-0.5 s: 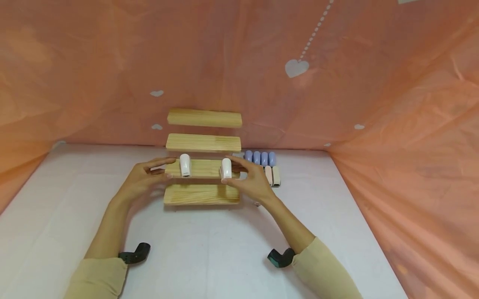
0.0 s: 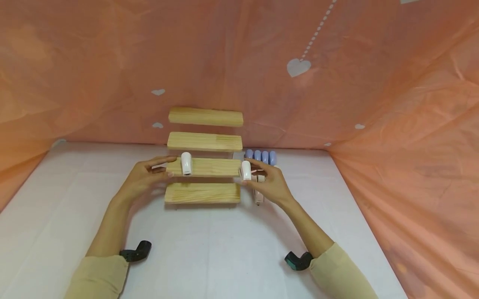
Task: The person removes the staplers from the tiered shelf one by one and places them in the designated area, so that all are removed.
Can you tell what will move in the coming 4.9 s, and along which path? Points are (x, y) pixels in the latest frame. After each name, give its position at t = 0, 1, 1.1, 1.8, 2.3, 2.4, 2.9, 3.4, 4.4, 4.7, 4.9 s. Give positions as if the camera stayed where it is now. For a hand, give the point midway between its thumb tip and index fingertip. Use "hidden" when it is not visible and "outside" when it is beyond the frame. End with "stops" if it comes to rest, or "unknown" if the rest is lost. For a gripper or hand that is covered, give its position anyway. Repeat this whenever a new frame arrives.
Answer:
small white stapler: (245, 170) (269, 183) (269, 185) (268, 192) stops
right hand: (242, 171) (265, 185) (266, 186) (264, 193) (264, 191) (265, 190) (261, 181) (246, 175) (208, 168) (198, 167) (191, 165)

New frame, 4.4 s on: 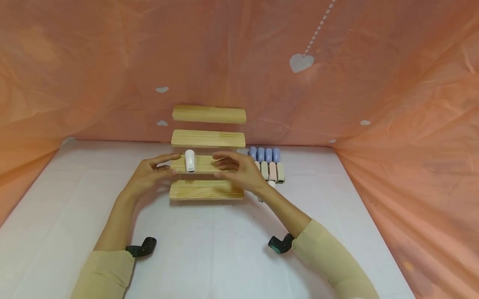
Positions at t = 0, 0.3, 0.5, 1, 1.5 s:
right hand: (211, 165) (201, 164) (194, 163) (185, 161) (184, 161)

